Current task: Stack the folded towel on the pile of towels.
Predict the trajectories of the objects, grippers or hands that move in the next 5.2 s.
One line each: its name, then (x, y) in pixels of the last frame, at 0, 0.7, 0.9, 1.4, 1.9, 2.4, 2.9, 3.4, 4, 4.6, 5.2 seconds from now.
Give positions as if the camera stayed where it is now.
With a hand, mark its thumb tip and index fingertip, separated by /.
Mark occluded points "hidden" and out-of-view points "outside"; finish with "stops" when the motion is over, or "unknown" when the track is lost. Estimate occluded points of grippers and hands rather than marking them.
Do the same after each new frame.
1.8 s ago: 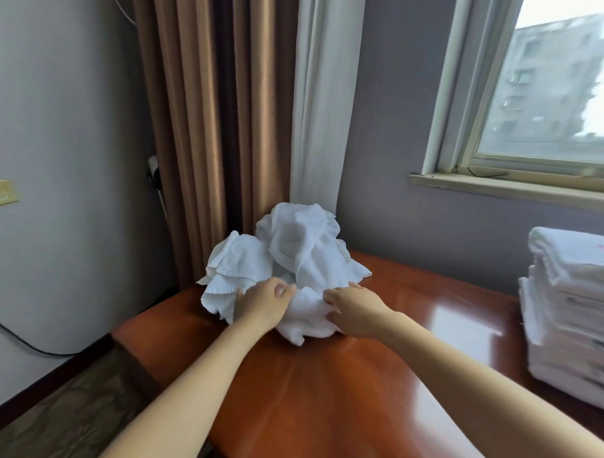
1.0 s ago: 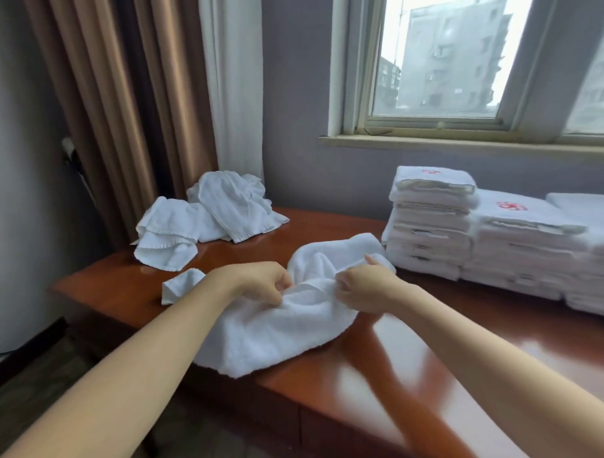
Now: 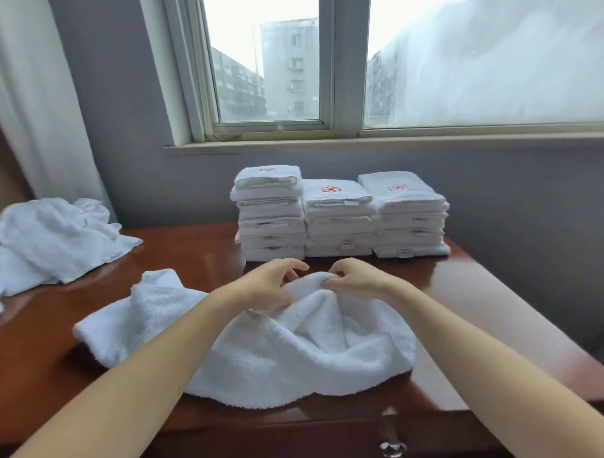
white towel with red flower logo: (264, 340) (342, 336) (332, 338) (337, 343) (365, 329) (328, 339) (325, 353) (308, 325) (306, 323) (275, 319) (290, 323)
left hand: (289, 298)/(309, 268) (391, 270)/(406, 259) (371, 280)/(376, 272) (375, 290)/(372, 284) (309, 257)/(295, 278) (229, 290)/(213, 305) (241, 316)/(236, 318) (224, 254)/(231, 235) (229, 279)/(231, 269) (417, 359)/(410, 333) (422, 293)/(409, 306)
right hand: (322, 284)/(328, 288) (474, 279)/(480, 267) (434, 280)/(421, 266) (382, 294)/(389, 275) (358, 284)/(352, 264) (276, 290)/(282, 306) (284, 312)/(285, 313) (291, 262)/(285, 246) (267, 291)/(266, 273) (422, 307)/(405, 299) (515, 324)/(502, 314)

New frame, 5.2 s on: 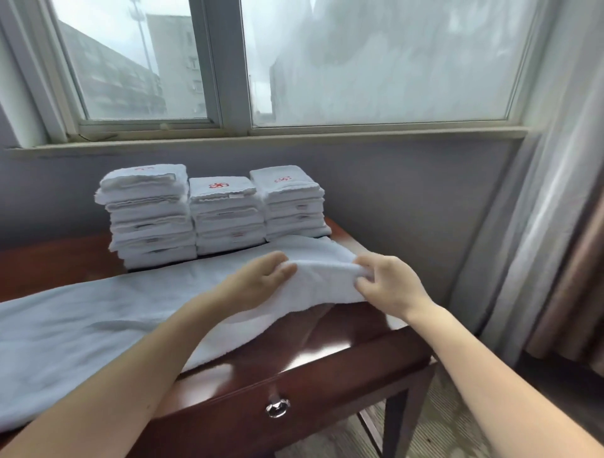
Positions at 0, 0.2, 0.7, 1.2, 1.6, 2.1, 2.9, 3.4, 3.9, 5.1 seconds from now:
white towel with red flower logo: (160, 316) (165, 311) (181, 307) (188, 307) (202, 305) (212, 307) (211, 302) (194, 308) (196, 321) (214, 306)
left hand: (293, 265)/(283, 279) (290, 265)/(284, 266) (313, 307)/(314, 294) (298, 262)/(300, 244) (323, 277)/(323, 255) (324, 260)/(326, 259) (330, 262)/(324, 253) (356, 309)/(344, 299) (366, 305)/(361, 308) (208, 306)/(201, 285)
right hand: (364, 277)/(356, 272) (358, 248)/(350, 242) (353, 278)/(344, 283) (361, 251)/(355, 244) (379, 264)/(374, 256) (347, 242)/(352, 239) (372, 260)/(372, 251) (391, 255)/(380, 247) (407, 275)/(391, 264) (235, 292)/(229, 275)

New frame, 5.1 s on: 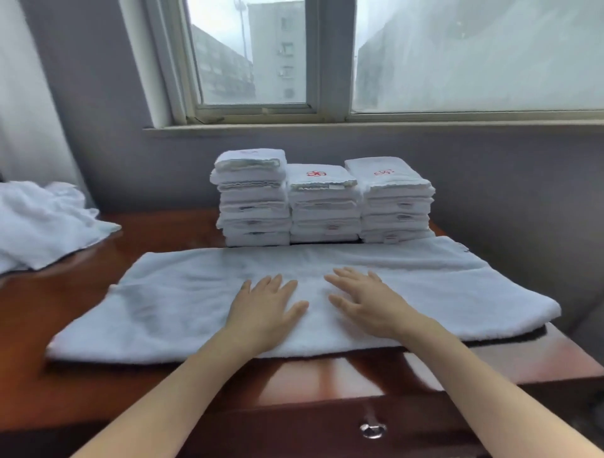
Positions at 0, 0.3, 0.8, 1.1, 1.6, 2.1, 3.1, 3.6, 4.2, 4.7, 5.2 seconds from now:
white towel with red flower logo: (307, 300) (308, 297) (278, 310) (286, 311) (288, 314) (277, 310) (286, 324) (242, 314) (213, 314) (183, 319) (200, 318)
left hand: (303, 299)/(295, 275) (203, 304)/(197, 282) (130, 325)/(103, 305) (156, 278)/(143, 264) (164, 269)/(172, 262) (149, 265)/(152, 256) (157, 334)/(161, 314) (96, 329)/(103, 303) (241, 275)/(230, 286) (286, 269)/(286, 269) (309, 314)/(300, 315)
right hand: (331, 291)/(324, 271) (219, 301)/(208, 282) (147, 335)/(150, 307) (198, 268)/(195, 257) (210, 269)/(211, 256) (213, 261)/(220, 257) (202, 352)/(194, 340) (136, 338)/(130, 324) (274, 263)/(266, 273) (334, 247)/(320, 247) (376, 302)/(367, 302)

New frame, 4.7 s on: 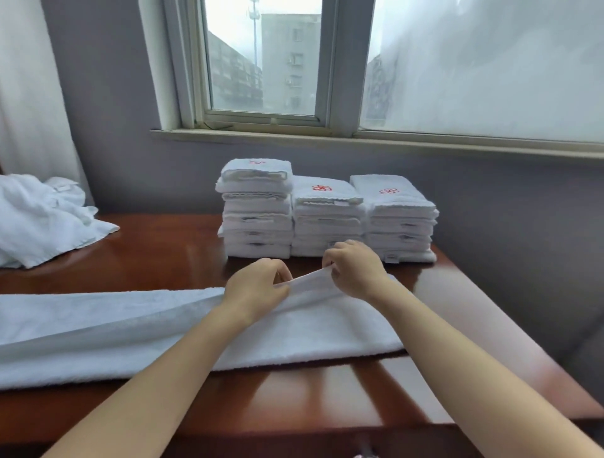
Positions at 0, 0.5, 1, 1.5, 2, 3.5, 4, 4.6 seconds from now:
white towel with red flower logo: (179, 330) (198, 333) (207, 324) (220, 318) (283, 316) (248, 315) (290, 318) (325, 314)
left hand: (287, 285)/(288, 285) (310, 335)/(300, 335) (322, 318)/(320, 290) (357, 313)/(349, 286) (197, 310)/(188, 288) (48, 290)/(19, 286) (207, 254)/(202, 237) (250, 300)/(242, 274)
right hand: (337, 265)/(323, 264) (378, 326)/(368, 325) (336, 311)/(334, 291) (372, 306)/(368, 285) (211, 309)/(201, 283) (113, 320)/(121, 288) (209, 255)/(199, 253) (296, 294)/(309, 257)

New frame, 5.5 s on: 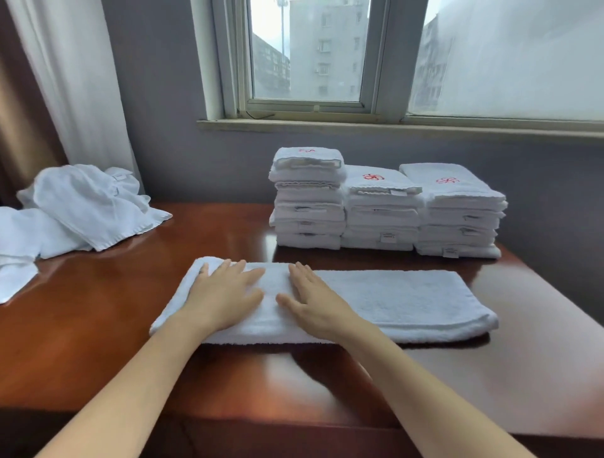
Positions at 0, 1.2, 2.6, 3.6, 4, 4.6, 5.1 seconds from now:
white towel with red flower logo: (326, 304) (310, 303) (239, 289) (245, 305) (257, 298) (310, 326) (343, 329)
left hand: (259, 284)/(265, 264) (411, 301)/(413, 280) (192, 253)/(201, 248) (212, 271)/(222, 256) (221, 277)/(223, 258) (310, 314)/(272, 297) (302, 347)/(299, 288)
right hand: (281, 291)/(292, 261) (439, 293)/(456, 292) (249, 256)/(237, 239) (252, 284)/(255, 258) (287, 318)/(276, 309) (345, 305)/(354, 306) (371, 315)/(373, 279)

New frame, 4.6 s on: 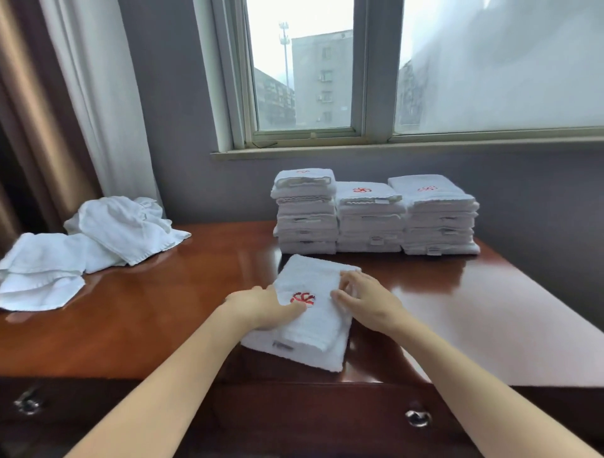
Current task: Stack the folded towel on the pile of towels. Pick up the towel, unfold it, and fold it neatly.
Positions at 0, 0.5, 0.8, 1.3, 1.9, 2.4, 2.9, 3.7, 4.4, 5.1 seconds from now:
white towel with red flower logo: (305, 310) (332, 311) (336, 312) (340, 314) (359, 236) (378, 143) (369, 160) (357, 170) hidden hidden
left hand: (305, 300)/(275, 292) (298, 326)/(297, 283) (298, 326)/(303, 278) (303, 325)/(308, 280) (317, 266)/(322, 203) (344, 170)/(350, 117) (340, 174)/(344, 141) (325, 178)/(325, 168) (111, 257)/(116, 248) (105, 263)/(90, 250)
right hand: (334, 293)/(342, 294) (354, 299)/(359, 273) (363, 312)/(358, 277) (377, 329)/(364, 275) (388, 279)/(398, 208) (403, 178)/(411, 120) (388, 173)/(390, 144) (345, 169)/(339, 157) (152, 242)/(142, 225) (120, 262)/(128, 242)

